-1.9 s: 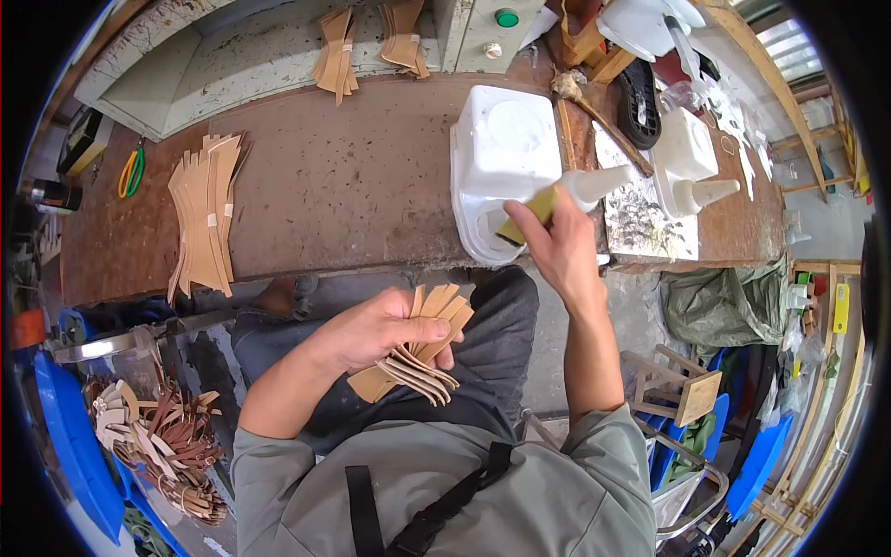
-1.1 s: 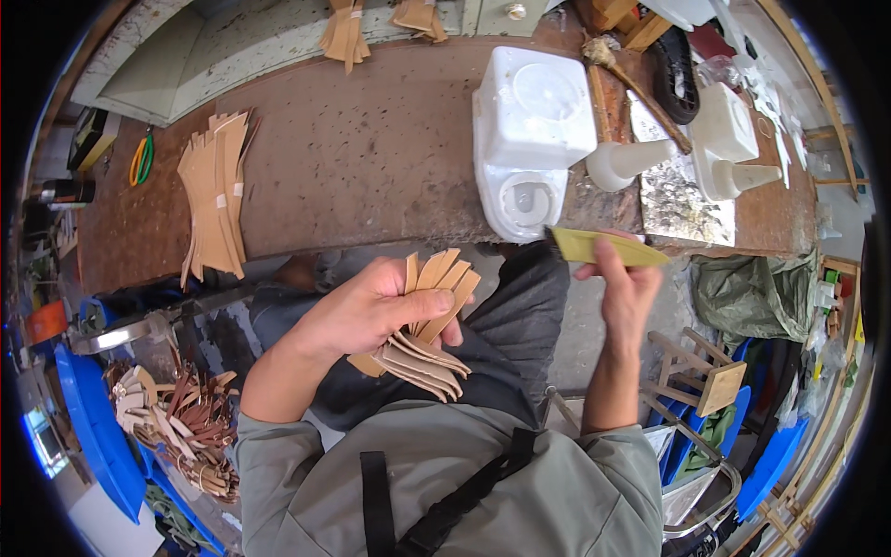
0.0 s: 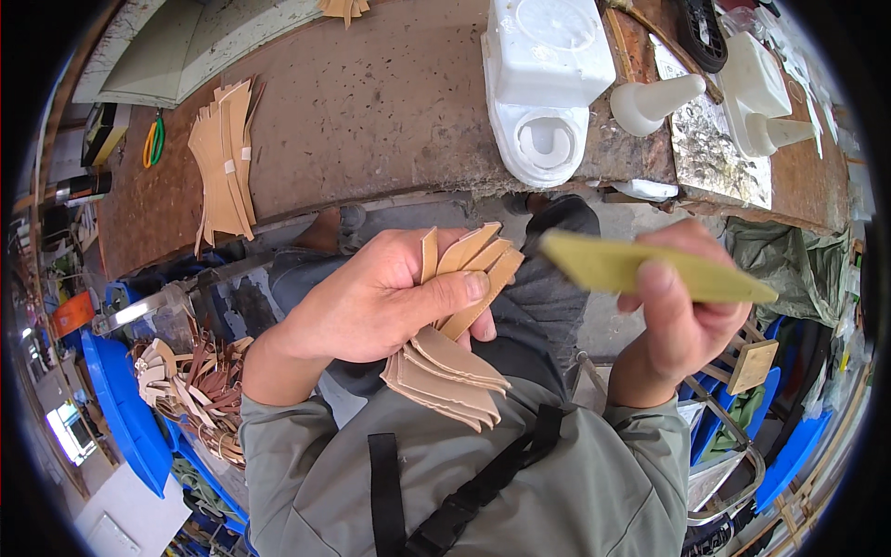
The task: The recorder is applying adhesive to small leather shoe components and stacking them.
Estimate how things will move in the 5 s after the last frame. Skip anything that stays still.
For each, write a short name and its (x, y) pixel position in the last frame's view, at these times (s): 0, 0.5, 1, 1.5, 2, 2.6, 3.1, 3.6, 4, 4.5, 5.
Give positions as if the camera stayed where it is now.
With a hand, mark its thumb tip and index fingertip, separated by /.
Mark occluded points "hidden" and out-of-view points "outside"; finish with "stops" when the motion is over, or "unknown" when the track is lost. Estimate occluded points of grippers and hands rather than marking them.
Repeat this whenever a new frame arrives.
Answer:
yellow-green glue brush: (647, 270) (664, 232) (691, 187) (626, 159) (690, 215) (664, 199) (674, 185) (672, 148) (573, 124) stops
bundle of tan leather pieces: (452, 320) (453, 337) (463, 321) (466, 317) (467, 334) (458, 339) (456, 337) (444, 318) (393, 266) (427, 248) (429, 352)
left hand: (485, 275)/(496, 284) (507, 308)/(519, 316) (518, 295)/(531, 304) (531, 297)/(539, 307) (530, 300)/(538, 319) (523, 314)/(542, 296) (511, 297)/(529, 291) (486, 281)/(503, 276) (392, 201)/(429, 189) (412, 274)/(414, 225) (421, 344)/(423, 313)
right hand: (630, 253)/(633, 226) (668, 217)/(655, 194) (709, 169)/(682, 156) (618, 165)/(598, 142) (673, 194)/(650, 156) (669, 168)/(642, 145) (675, 173)/(659, 161) (654, 142)/(650, 126) (581, 157)/(640, 124) (434, 282)/(419, 267) (437, 308)/(448, 298)

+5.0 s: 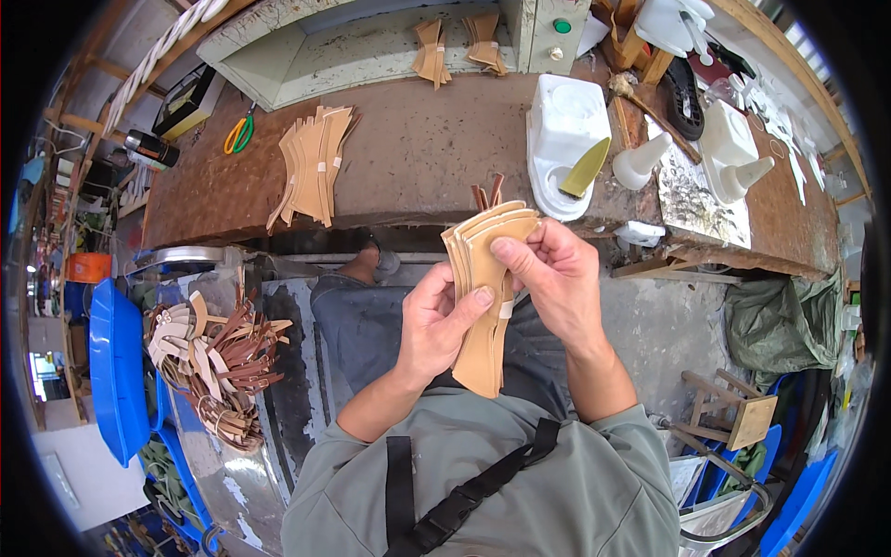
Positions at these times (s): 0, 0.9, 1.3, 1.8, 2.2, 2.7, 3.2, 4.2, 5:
yellow-green glue brush: (585, 168) (585, 168) (585, 168) (585, 168) (585, 168) (585, 168) (585, 168) (609, 212) (581, 246)
bundle of tan leather pieces: (486, 292) (499, 313) (503, 312) (505, 305) (506, 305) (506, 305) (471, 301) (453, 270) (466, 308)
left hand: (479, 290)/(482, 270) (475, 299)/(495, 281) (476, 295)/(497, 276) (477, 292)/(502, 271) (491, 288)/(511, 271) (480, 276)/(499, 261) (478, 283)/(475, 234) (464, 255)/(480, 216) (488, 295)/(511, 243)
right hand: (503, 245)/(507, 248) (520, 273)/(522, 264) (522, 283)/(522, 276) (522, 283)/(521, 274) (522, 284)/(522, 273) (521, 286)/(516, 268) (592, 194)/(608, 181) (611, 205)/(604, 206) (546, 260)/(550, 243)

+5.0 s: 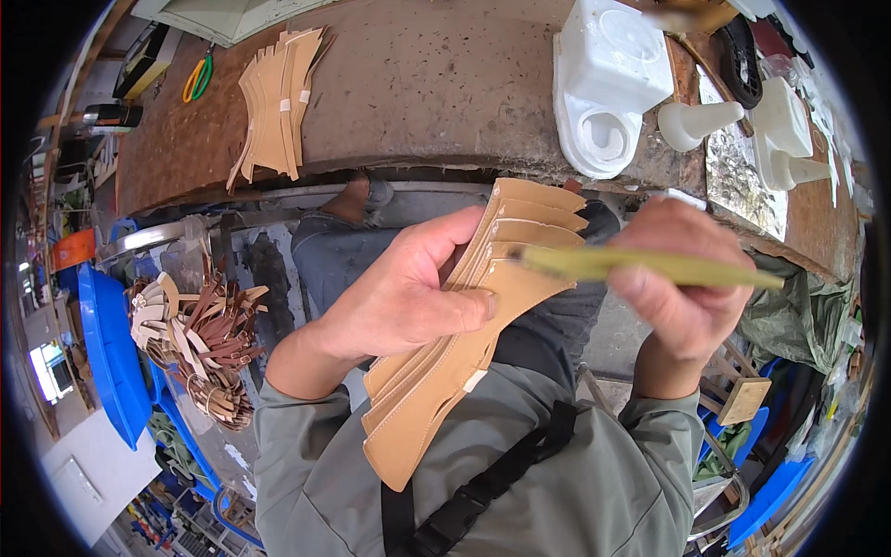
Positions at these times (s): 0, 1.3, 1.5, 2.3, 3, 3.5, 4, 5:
yellow-green glue brush: (640, 266) (708, 342) (722, 252) (685, 252) (710, 179) (647, 335) (712, 165) (752, 221)
bundle of tan leather pieces: (466, 320) (470, 368) (468, 380) (445, 378) (431, 374) (445, 366) (472, 373) (435, 373)
left hand: (498, 307)/(532, 225) (486, 357)/(519, 237) (492, 364)/(529, 246) (467, 361)/(506, 245) (434, 378)/(483, 261) (451, 368)/(496, 254) (477, 374)/(519, 245) (446, 361)/(489, 233)
right hand: (587, 279)/(598, 254) (689, 327)/(694, 298) (645, 300)/(652, 251) (665, 217)/(651, 172) (679, 182)/(668, 163) (661, 347)/(654, 317) (686, 172)/(669, 159) (707, 244)/(714, 203)

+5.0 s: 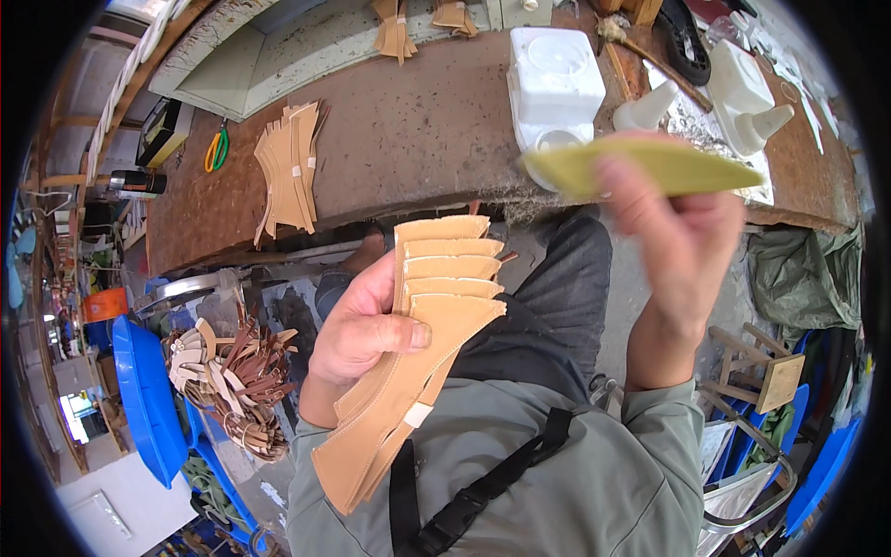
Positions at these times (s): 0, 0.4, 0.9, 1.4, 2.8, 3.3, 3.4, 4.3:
yellow-green glue brush: (638, 167) (598, 136) (584, 132) stops
bundle of tan leather pieces: (415, 348) (367, 241) (341, 55) stops
bundle of tan leather pieces: (295, 167) (295, 167) (295, 167) (295, 167) (305, 185) (454, 310) (450, 320) (479, 262)
left hand: (424, 341)/(456, 245) (366, 218)/(360, 145) (338, 39)/(335, 35) (325, 47)/(295, 46) (297, 186)/(292, 183) (444, 314)/(448, 279) (436, 315)/(445, 279) (301, 168)/(292, 179)
right hand: (608, 202)/(607, 168) (593, 140)/(601, 138) (640, 151)/(631, 165) (636, 159)/(627, 168) (657, 190)/(641, 190) (447, 292)/(437, 258) (445, 295)/(437, 261) (478, 215)/(470, 204)

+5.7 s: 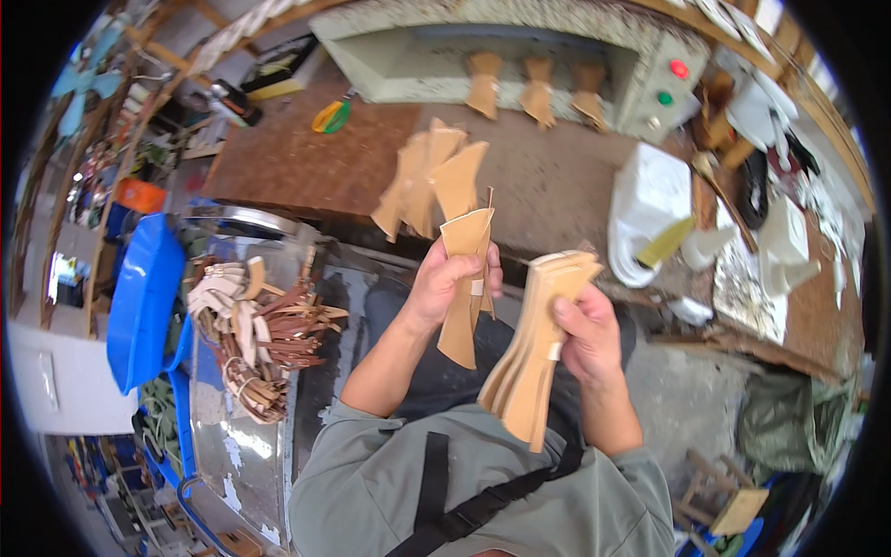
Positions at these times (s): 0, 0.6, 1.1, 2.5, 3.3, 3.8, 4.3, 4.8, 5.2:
bundle of tan leather pieces: (540, 345) (526, 387) (538, 404) (493, 374) (547, 371) (551, 373) (555, 390) (556, 391) (563, 381)
tan leather piece: (466, 278) (536, 319) (544, 335) hidden hidden hidden hidden hidden hidden
left hand: (475, 254)/(491, 233) (504, 345)/(529, 333) (521, 361)/(551, 354) (500, 349)/(523, 337) (564, 364)/(566, 365) (572, 364)/(570, 374) (579, 384)/(570, 396) (585, 384)/(585, 392) (586, 373)/(587, 379)
right hand: (559, 301)/(547, 280) (530, 363)/(534, 338) (544, 385)/(549, 355) (532, 337)/(537, 318) (569, 335)/(578, 328) (582, 344)/(585, 343) (585, 352)/(583, 348) (623, 348)/(613, 344) (601, 357)/(596, 348)

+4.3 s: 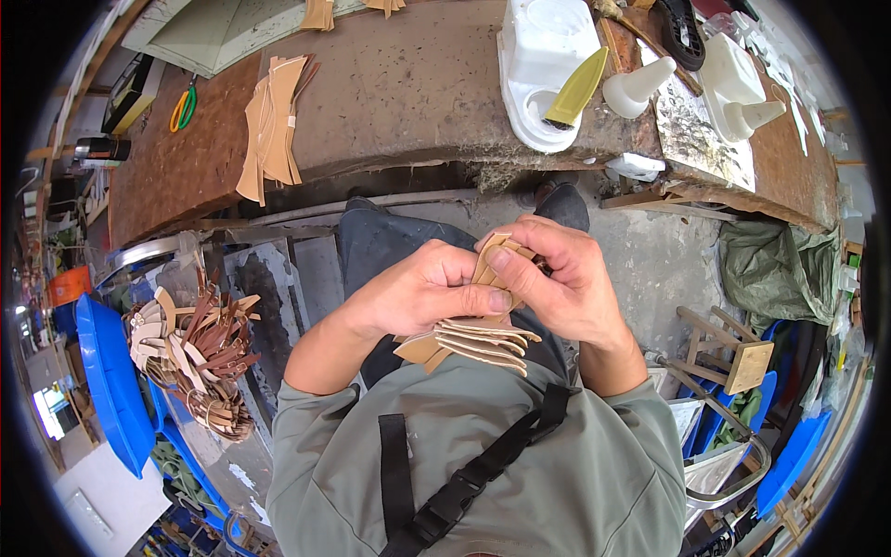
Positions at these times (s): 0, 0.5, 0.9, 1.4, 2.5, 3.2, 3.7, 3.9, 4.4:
yellow-green glue brush: (576, 88) (576, 88) (576, 88) (576, 88) (617, 149) (615, 160) (632, 171) (657, 166) (671, 129)
bundle of tan leather pieces: (475, 317) (478, 317) (483, 302) (475, 246) (455, 189) (469, 202) (480, 203) (482, 203) (513, 214)
left hand: (504, 300)/(501, 316) (510, 300)/(519, 304) (510, 284)/(517, 287) (503, 230)/(512, 239) (479, 169)/(483, 184) (494, 182)/(503, 187) (500, 185)/(511, 191) (504, 189)/(514, 195) (541, 202)/(543, 210)
right hand: (496, 258)/(494, 251) (548, 237)/(535, 235) (523, 257)/(514, 244) (524, 179)/(528, 156) (612, 140)/(605, 141) (602, 164)/(603, 147) (625, 163)/(625, 146) (644, 162)/(642, 146) (655, 122)/(647, 116)

